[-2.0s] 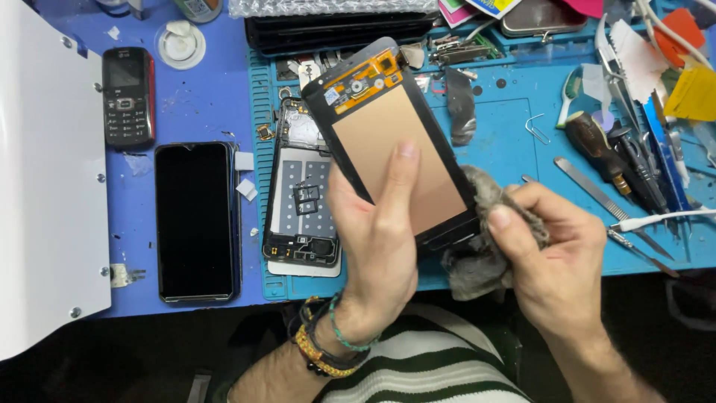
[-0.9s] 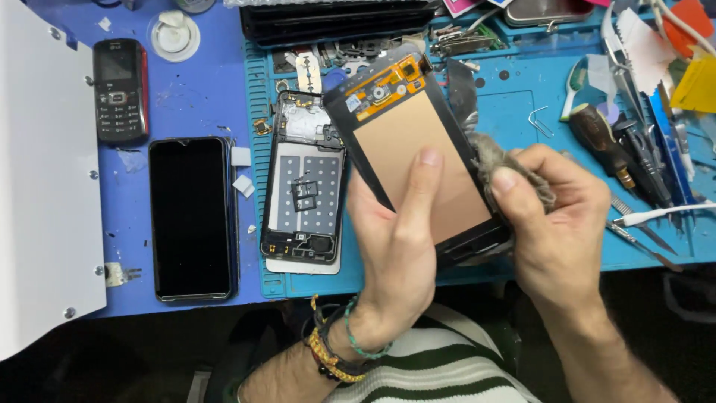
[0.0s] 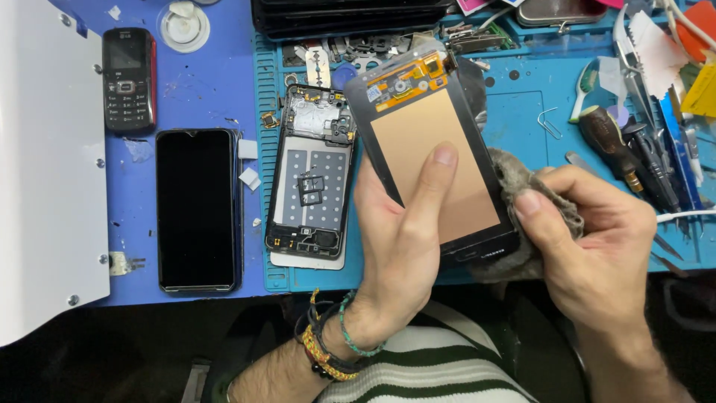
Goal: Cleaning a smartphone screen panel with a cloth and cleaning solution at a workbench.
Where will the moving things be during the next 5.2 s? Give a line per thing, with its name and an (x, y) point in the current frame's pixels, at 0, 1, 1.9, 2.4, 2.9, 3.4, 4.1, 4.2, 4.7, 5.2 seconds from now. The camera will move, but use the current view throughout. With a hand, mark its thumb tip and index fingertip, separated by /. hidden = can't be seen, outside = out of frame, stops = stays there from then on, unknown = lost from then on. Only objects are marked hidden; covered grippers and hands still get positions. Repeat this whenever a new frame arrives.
smartphone screen panel: (431, 151) (434, 153) (402, 141) (395, 137) (411, 141) (416, 146) (400, 138) (408, 139) (416, 147) (154, 210)
grey cleaning cloth: (526, 213) (518, 213) (493, 248) (485, 251) (553, 216) (520, 214) (557, 193) (532, 177) (571, 189) (655, 233)
left hand: (441, 157)/(430, 122) (445, 160)/(434, 124) (428, 151)/(418, 121) (415, 142)/(409, 112) (423, 151)/(419, 120) (437, 162)/(438, 147) (395, 136)/(392, 103) (412, 144)/(399, 97) (415, 150)/(403, 107) (168, 238)/(159, 191)
right hand: (523, 205)/(522, 213) (524, 202)/(516, 213) (511, 208)/(507, 216) (508, 218)/(509, 228) (580, 219)/(571, 214) (519, 199)/(514, 208) (567, 214)/(581, 198) (525, 220)/(534, 197) (595, 204)/(615, 197) (693, 240)/(671, 226)

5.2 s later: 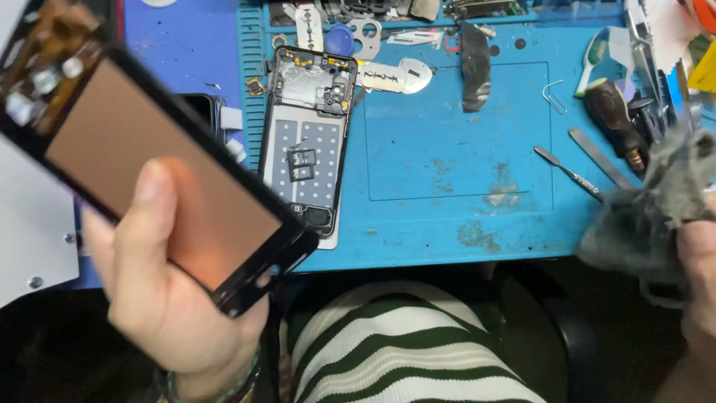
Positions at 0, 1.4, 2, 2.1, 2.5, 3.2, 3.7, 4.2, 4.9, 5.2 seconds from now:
smartphone screen panel: (151, 162) (261, 309) (298, 306) (334, 311) (368, 296) (424, 281) (457, 243) (409, 227) (443, 237) (446, 239)
grey cleaning cloth: (651, 218) (550, 269) (560, 197) (503, 114) (597, 278) (556, 166) (630, 288) (610, 229) (552, 269) (563, 282)
left hand: (166, 193)/(156, 144) (276, 324)/(258, 273) (309, 326)/(279, 275) (343, 328)/(315, 273) (375, 313)/(364, 275) (430, 298)/(394, 241) (474, 277)/(415, 143) (340, 204)/(411, 87) (474, 329)/(450, 217) (421, 353)/(398, 247)
right hand: (688, 224)/(667, 211) (585, 276)/(546, 250) (603, 215)/(569, 190) (533, 149)/(509, 122) (641, 294)/(604, 264) (584, 219)/(557, 179) (641, 334)/(620, 282) (612, 235)/(600, 195) (503, 296)/(493, 192) (517, 293)/(503, 188)

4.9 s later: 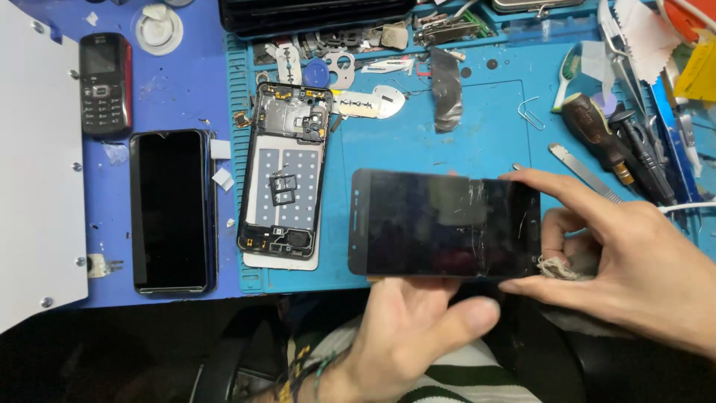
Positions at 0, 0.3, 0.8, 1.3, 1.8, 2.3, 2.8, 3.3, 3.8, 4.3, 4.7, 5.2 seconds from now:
smartphone screen panel: (444, 225) (445, 228) (465, 213) (458, 194) stops
grey cleaning cloth: (573, 260) (586, 274) (595, 277) (606, 263) (665, 286) (646, 240) (607, 315) (498, 363) (457, 342) (336, 296) (341, 302) (284, 334)
thin metal spatula tool: (631, 199) (631, 199) (631, 199) (631, 199) (631, 199) (631, 199) (631, 199) (640, 217) (607, 211) stops
left hand: (480, 321)/(454, 205) (428, 347)/(404, 239) (394, 353)/(399, 255) (427, 373)/(431, 363) (456, 252)/(450, 194) (472, 254)/(448, 135) (546, 357)/(544, 275) (484, 360)/(501, 350) (439, 341)/(461, 315) (291, 313)/(308, 310) (275, 317)/(292, 319) (269, 324)/(273, 308)
right hand: (521, 290)/(505, 180) (536, 287)/(516, 176) (544, 275)/(538, 166) (571, 286)/(573, 150) (677, 292)/(665, 246) (649, 270)/(651, 233) (625, 355)/(606, 340) (636, 212)/(650, 193) (502, 368)/(495, 281) (433, 303)/(444, 267) (401, 283)/(405, 253) (381, 316)/(361, 225)

